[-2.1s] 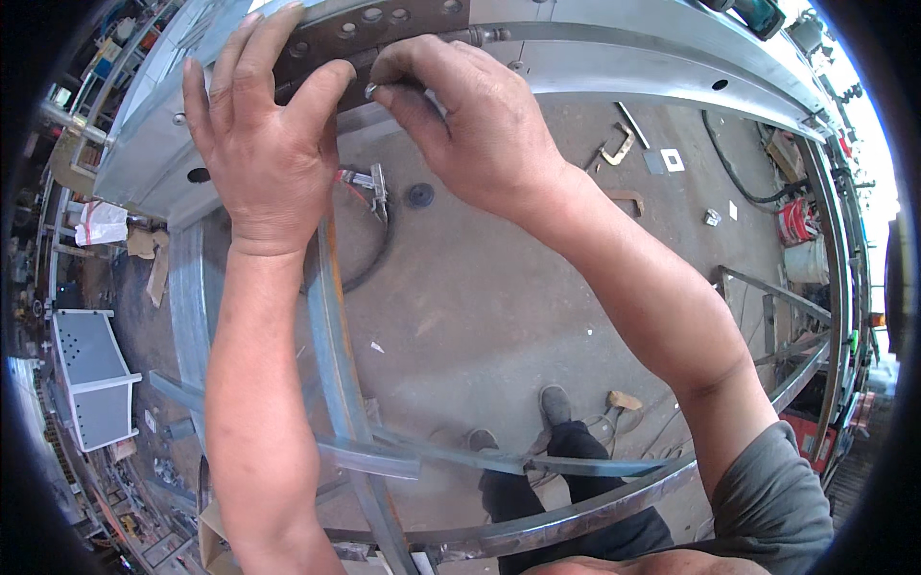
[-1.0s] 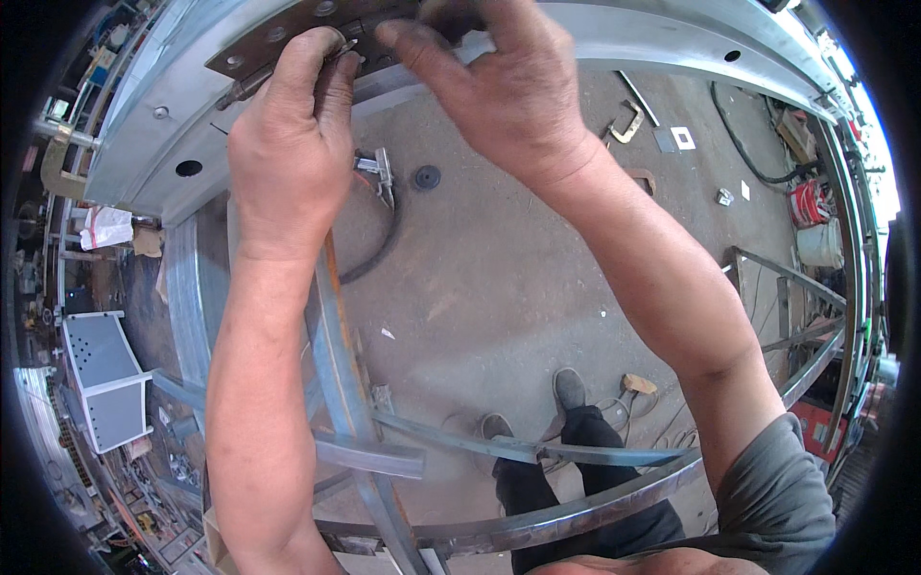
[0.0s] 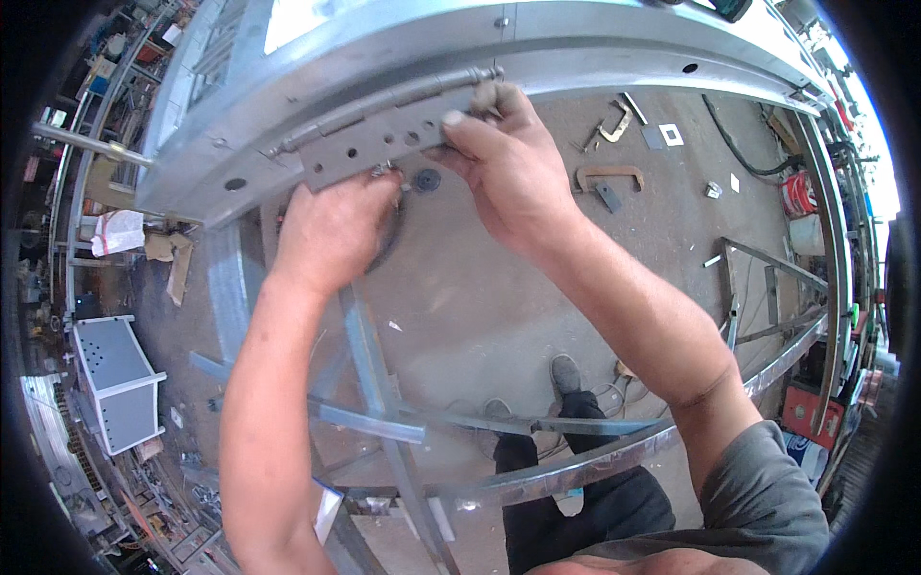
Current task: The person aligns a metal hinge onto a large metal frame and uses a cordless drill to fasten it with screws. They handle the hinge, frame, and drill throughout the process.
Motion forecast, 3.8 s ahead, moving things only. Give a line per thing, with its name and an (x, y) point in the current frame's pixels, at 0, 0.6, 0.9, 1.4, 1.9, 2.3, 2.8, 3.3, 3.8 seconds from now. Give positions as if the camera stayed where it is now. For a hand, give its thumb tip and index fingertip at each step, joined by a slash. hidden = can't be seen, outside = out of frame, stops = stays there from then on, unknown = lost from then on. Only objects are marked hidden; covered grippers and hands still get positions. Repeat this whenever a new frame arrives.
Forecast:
steel hinge with holes: (386, 129) (559, 311) (669, 375) (783, 459) (678, 491) (576, 531) (612, 541) (776, 507) (773, 508)
small silver screw: (384, 168) (308, 176) (458, 167) hidden hidden hidden hidden hidden hidden
left hand: (385, 201)/(390, 186) (361, 200)/(279, 153) (604, 244)/(393, 190) unknown
right hand: (449, 115)/(461, 100) (634, 350)/(648, 223) (752, 386)/(707, 276) (859, 358)/(792, 334) (814, 379)/(745, 341) (774, 462)/(700, 373) (794, 453)/(693, 420) unknown

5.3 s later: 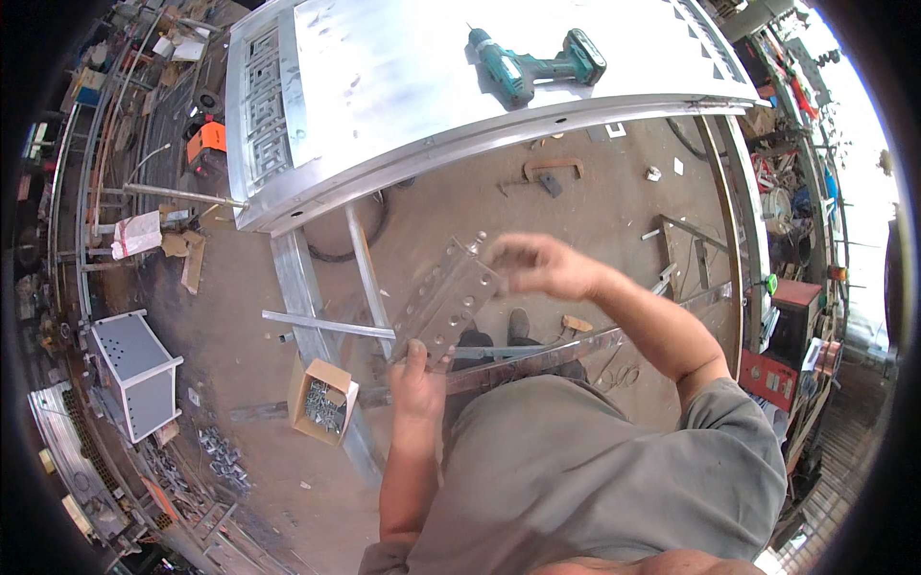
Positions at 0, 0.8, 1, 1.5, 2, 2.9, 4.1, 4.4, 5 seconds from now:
steel hinge with holes: (443, 302) (298, 252) (286, 245) (297, 243) (325, 248) (362, 310) (521, 390) (508, 383) (476, 335)
teal cordless drill: (515, 70) (525, 63) (551, 198) (508, 341) (510, 377) (597, 303) (662, 324) (668, 327) (606, 293)
small silver screw: hidden hidden (326, 299) (343, 308) (371, 272) (435, 199) (547, 198) (544, 211) (489, 190)
left hand: (412, 340)/(419, 318) (290, 311)/(305, 284) (282, 305)/(298, 270) (285, 313)/(314, 270) (298, 322)/(325, 274) (329, 380)/(323, 346) (496, 442)/(463, 409) (492, 433)/(475, 412) (469, 371)/(452, 342)
right hand: (501, 277)/(481, 252) (557, 66)/(528, 38) (551, 231)/(533, 204) (505, 368)/(487, 341) (504, 390)/(491, 351) (559, 352)/(536, 302) (620, 371)/(585, 323) (628, 374)/(590, 321) (565, 342)/(539, 301)

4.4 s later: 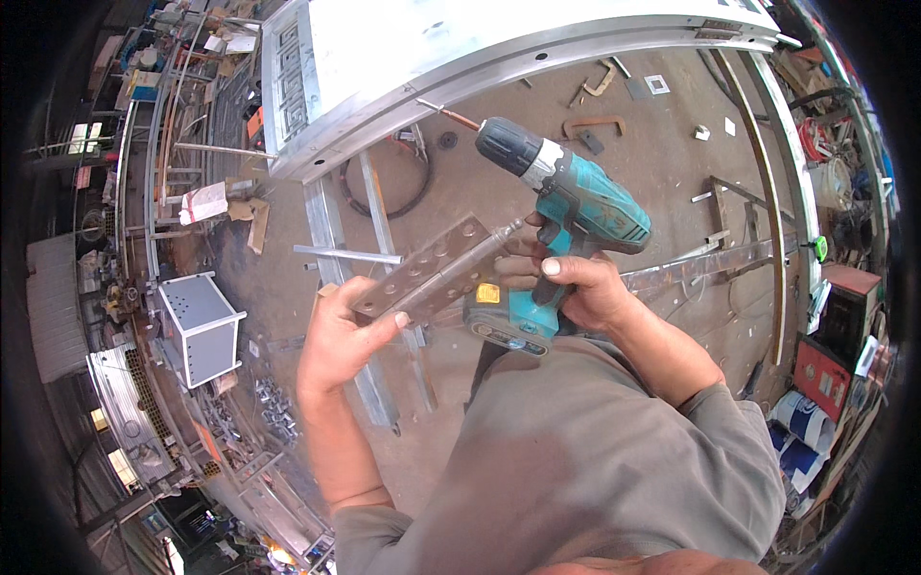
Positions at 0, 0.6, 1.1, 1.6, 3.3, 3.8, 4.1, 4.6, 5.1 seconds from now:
steel hinge with holes: (429, 273) (425, 238) (369, 118) (347, 114) (362, 113) stops
teal cordless drill: (578, 204) (534, 190) (513, 172) (517, 201) (528, 205) stops
small silver screw: (427, 103) (419, 107) (459, 114) (486, 120) hidden hidden hidden hidden hidden
left hand: (405, 318)/(395, 297) (411, 269)/(405, 245) (355, 137)/(348, 119) (343, 131)/(337, 120) (359, 119)/(348, 106) stops
right hand: (549, 270)/(524, 219) (501, 242)/(488, 208) (483, 199)/(486, 167) (492, 234)/(496, 200) (510, 231)/(524, 196) stops

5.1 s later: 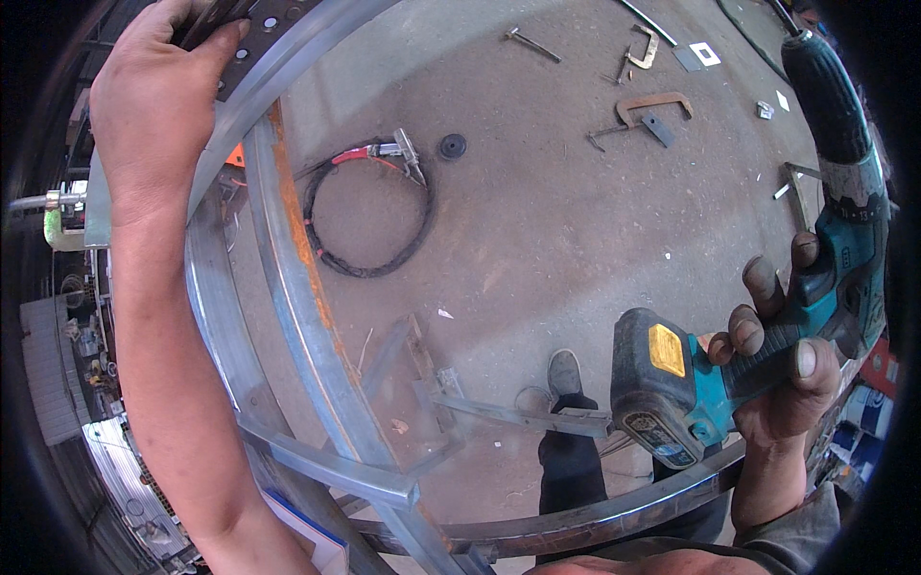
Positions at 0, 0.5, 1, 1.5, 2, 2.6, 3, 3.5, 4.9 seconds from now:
steel hinge with holes: (242, 20) (243, 19) (243, 23) (241, 23) (243, 23) (243, 22) (247, 14) (255, 7) (268, 3)
teal cordless drill: (842, 262) (829, 275) (814, 282) (805, 274) (624, 143) (567, 144) (566, 138) (561, 136) (555, 139)
left hand: (233, 29)/(210, 15) (241, 30)/(217, 20) (231, 27)/(210, 12) (245, 38)/(234, 13) (221, 35)/(201, 24) (243, 28)/(215, 20) (237, 25)/(206, 21) (229, 35)/(206, 30) (235, 30)/(214, 21)
right hand: (797, 366)/(784, 224) (762, 382)/(734, 245) (739, 384)/(718, 258) (730, 383)/(706, 254) (551, 244)/(537, 181) (517, 211)/(519, 134) (513, 205)/(520, 128) (512, 207)/(518, 129) (513, 208)/(511, 140)

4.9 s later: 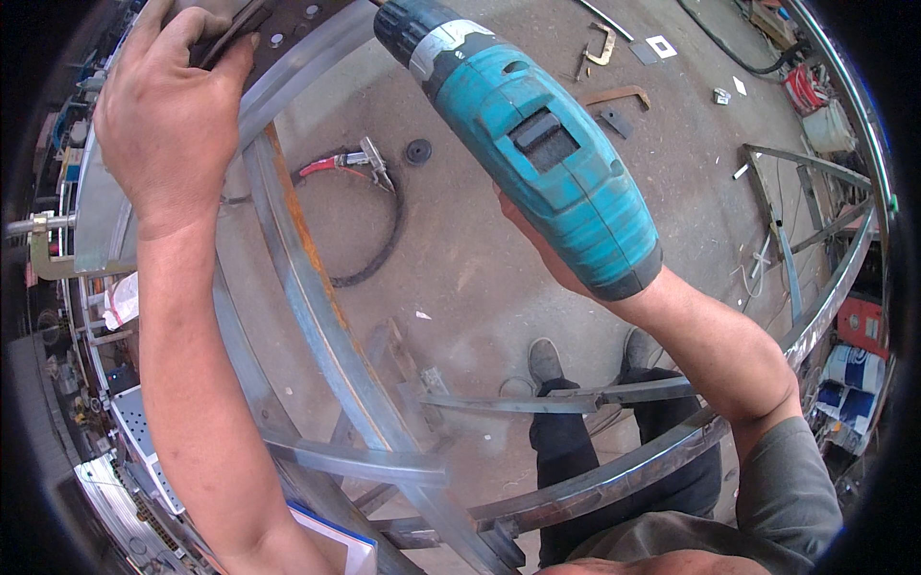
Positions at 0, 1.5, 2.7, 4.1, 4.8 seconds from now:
steel hinge with holes: (268, 19) (269, 18) (277, 16) (293, 9) (294, 7)
teal cordless drill: (537, 148) (536, 152) (515, 165) (503, 187) (495, 190)
right hand: (502, 209)/(499, 151) (503, 205)/(506, 156) (487, 215)/(502, 140) (479, 223)/(497, 155) (478, 241)/(501, 159)

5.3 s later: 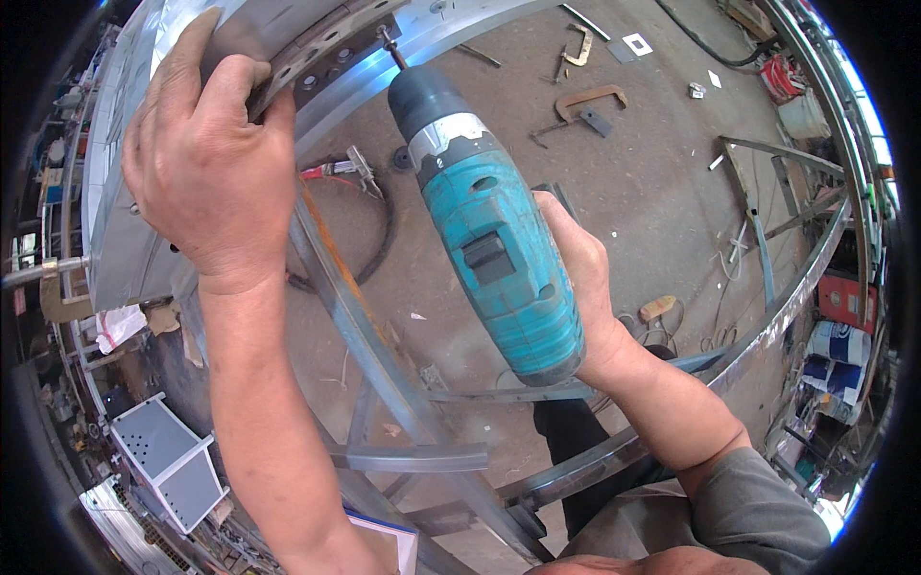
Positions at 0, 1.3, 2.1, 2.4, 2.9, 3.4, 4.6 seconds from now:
teal cordless drill: (494, 241) (511, 235) (514, 236) (513, 235) (513, 241) (499, 249) (509, 245)
right hand: (475, 281)/(496, 214) (486, 268)/(506, 206) (494, 262)/(509, 200) (491, 270)/(507, 207) (494, 268)/(508, 205) (479, 272)/(499, 214) (483, 273)/(498, 210)

